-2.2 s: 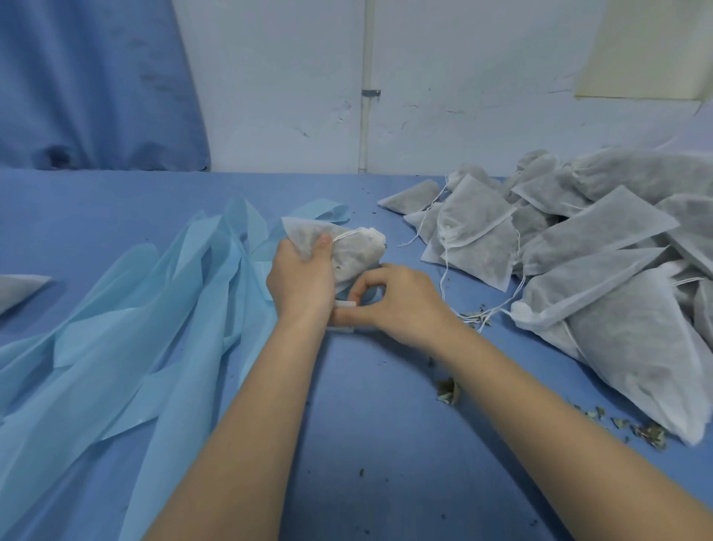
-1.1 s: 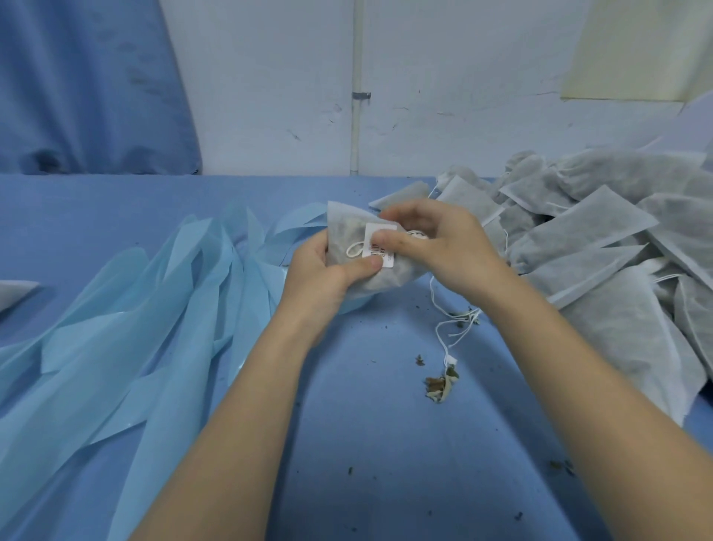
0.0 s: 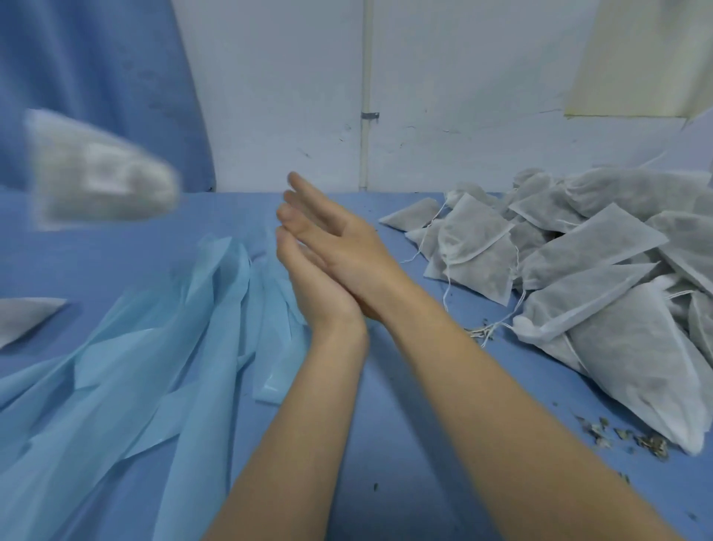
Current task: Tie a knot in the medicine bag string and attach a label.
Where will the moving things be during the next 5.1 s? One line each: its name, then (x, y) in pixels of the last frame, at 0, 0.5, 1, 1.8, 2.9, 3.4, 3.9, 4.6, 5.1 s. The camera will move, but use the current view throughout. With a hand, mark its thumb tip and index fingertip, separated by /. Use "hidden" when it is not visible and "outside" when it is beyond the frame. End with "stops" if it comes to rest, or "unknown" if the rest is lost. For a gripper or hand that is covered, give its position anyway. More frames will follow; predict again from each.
white herb-filled drawstring bag: (472, 229) (472, 229) (479, 229) (545, 328) (528, 351) (492, 345) (473, 351) (468, 355) (466, 360)
right hand: (275, 212)/(280, 183) (429, 258)/(419, 252) (444, 265)/(452, 253) (499, 292)/(482, 259) (517, 305)/(498, 283) (483, 315)/(457, 265) (472, 318)/(452, 290) (473, 291)/(469, 309) (473, 298)/(463, 301)

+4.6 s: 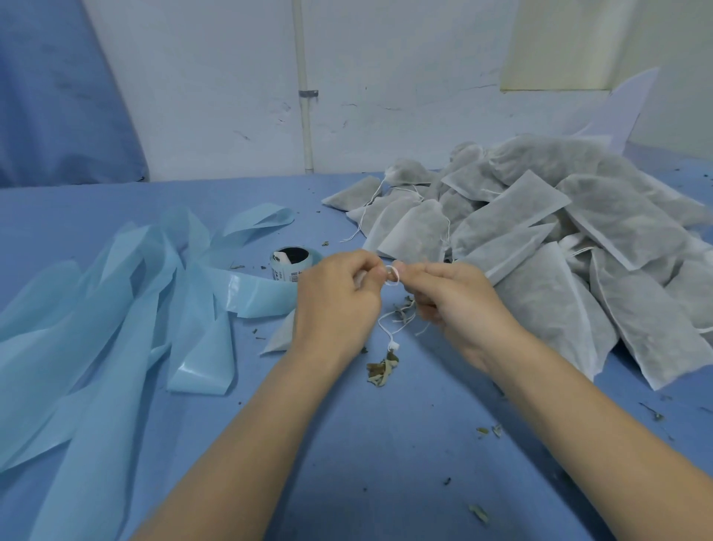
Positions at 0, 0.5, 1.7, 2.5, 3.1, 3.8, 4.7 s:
white herb-filled drawstring bag: (329, 316) (330, 321) (334, 332) (398, 376) (416, 299) (391, 288) (245, 222)
left hand: (380, 262)/(388, 274) (376, 256)/(382, 267) (381, 261)/(381, 266) (349, 247)/(357, 249) (425, 259)/(394, 262) (362, 247)/(384, 271) (234, 217)/(237, 220)
right hand: (391, 262)/(387, 279) (391, 269)/(381, 272) (394, 269)/(391, 276) (379, 258)/(387, 272) (459, 214)/(460, 216) (395, 270)/(397, 269) (322, 284)/(330, 250)

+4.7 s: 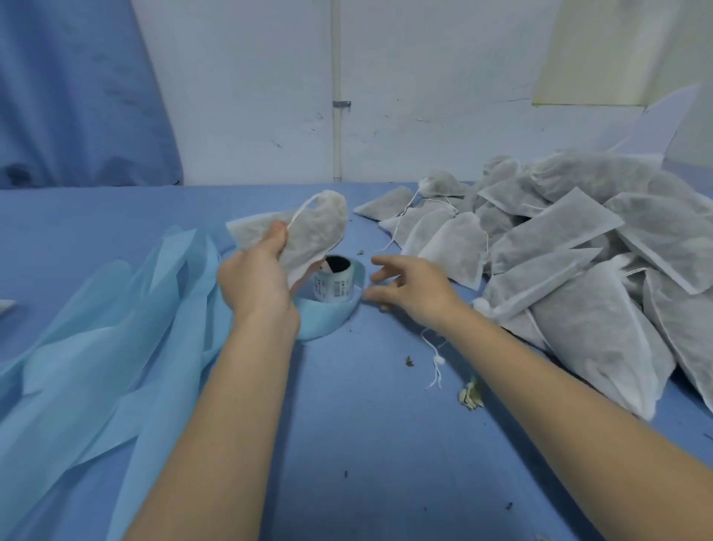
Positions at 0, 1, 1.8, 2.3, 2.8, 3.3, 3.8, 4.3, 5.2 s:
white herb-filled drawstring bag: (296, 232) (322, 245) (320, 247) (316, 249) (317, 248) (316, 248) (365, 247) (375, 249) (372, 251)
white barcode label: hidden hidden (346, 295) (344, 291) (350, 289) (332, 332) (372, 248) (375, 239) (363, 240)
label roll with blue backing strip: (333, 279) (342, 287) (333, 296) (330, 294) (332, 293) hidden hidden hidden hidden
left hand: (287, 227)/(289, 230) (304, 229)/(294, 249) (298, 232)/(290, 251) (295, 232)/(284, 252) (295, 233)/(286, 253) (296, 233)/(287, 252) (365, 235)/(356, 232) (391, 253)/(379, 236) (350, 223)/(359, 237)
right hand: (363, 295)/(370, 261) (329, 309)/(345, 267) (343, 299)/(355, 283) (344, 288)/(338, 271) (346, 287)/(352, 277) (323, 336)/(333, 327) (361, 242)/(376, 238) (368, 239)/(382, 199) (375, 251)/(417, 223)

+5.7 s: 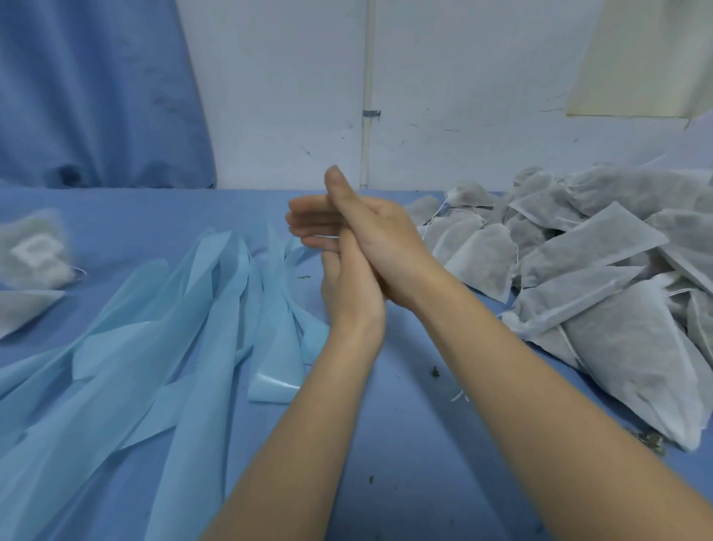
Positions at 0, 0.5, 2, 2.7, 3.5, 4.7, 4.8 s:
white herb-filled drawstring bag: (273, 246) (70, 228) hidden hidden hidden hidden hidden
white herb-filled drawstring bag: (487, 260) (487, 260) (454, 315) (455, 338) (415, 333) (420, 355) (420, 355)
right hand: (323, 173)/(292, 212) (429, 262)/(425, 274) (480, 256)/(473, 252) (493, 244)/(474, 287) (509, 247)/(509, 294) (471, 288)/(446, 264) (474, 285)/(471, 273)

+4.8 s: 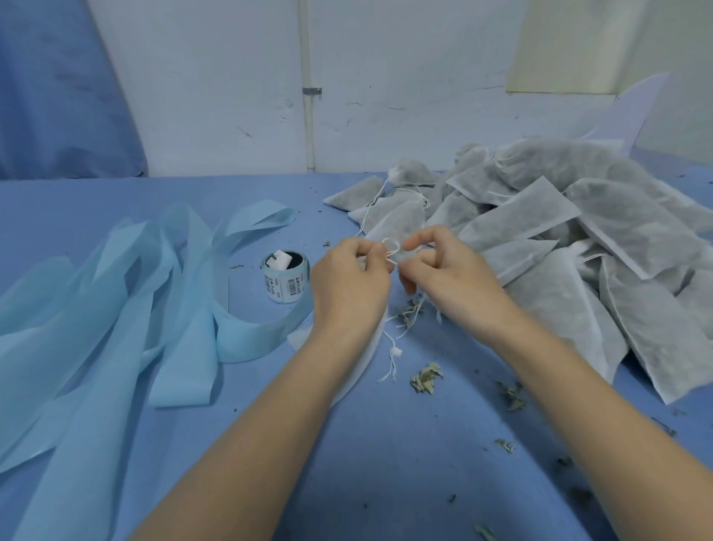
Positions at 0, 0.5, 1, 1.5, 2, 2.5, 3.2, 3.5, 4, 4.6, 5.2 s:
white herb-filled drawstring bag: (351, 338) (350, 336) (353, 342) (365, 328) (368, 341) (405, 354) (420, 291) (401, 271) (389, 264) (275, 218) (270, 225)
left hand: (377, 240)/(388, 255) (398, 248)/(408, 259) (385, 244)/(393, 256) (394, 243)/(394, 244) (399, 230)/(406, 235) (357, 221)/(360, 224) (425, 263)/(417, 267) (390, 239)/(388, 255) (391, 252)/(385, 256) (261, 220)/(267, 211) (253, 225)/(260, 218)
right hand: (401, 263)/(397, 250) (403, 251)/(409, 264) (400, 255)/(402, 258) (404, 249)/(410, 254) (405, 232)/(400, 241) (392, 231)/(408, 245) (468, 208)/(473, 214) (419, 225)/(417, 223) (401, 249)/(406, 246) (348, 278)/(344, 258) (276, 292)/(282, 251)

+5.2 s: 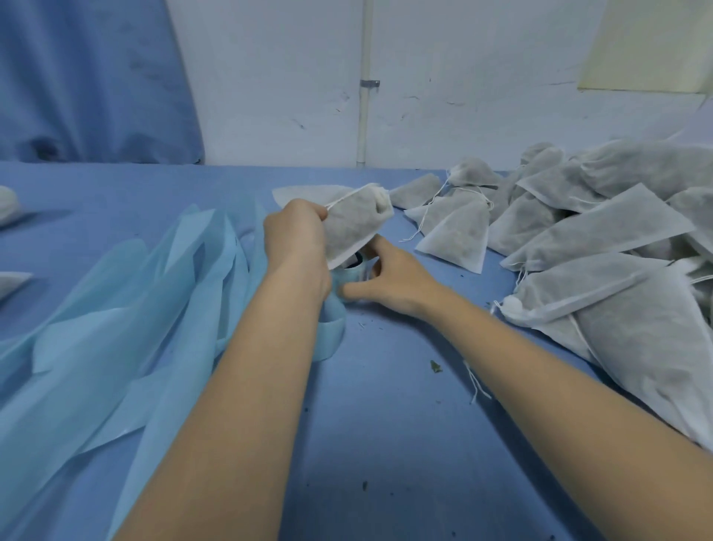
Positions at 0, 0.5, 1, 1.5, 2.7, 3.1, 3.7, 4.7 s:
white herb-filled drawstring bag: (342, 221) (366, 236) (367, 238) (362, 237) (350, 238) (354, 237) (361, 237) (361, 216)
white barcode label: hidden (380, 279) (380, 283) (381, 279) (386, 275) (389, 275) (393, 276) (416, 256)
label roll with blue backing strip: (349, 273) (365, 286) (365, 287) (364, 285) (367, 285) (368, 283) (368, 282) (363, 275)
left hand: (325, 219)/(332, 212) (343, 229)/(333, 225) (339, 226)/(335, 222) (336, 231)/(333, 226) (329, 233)/(327, 228) (333, 232)/(328, 225) (334, 231)/(330, 227) (343, 211)/(339, 205)
right hand: (339, 289)/(345, 248) (368, 296)/(379, 262) (377, 286)/(385, 267) (377, 284)/(383, 257) (379, 274)/(385, 269) (389, 267)/(389, 263) (394, 268)/(395, 275) (422, 247)/(431, 253)

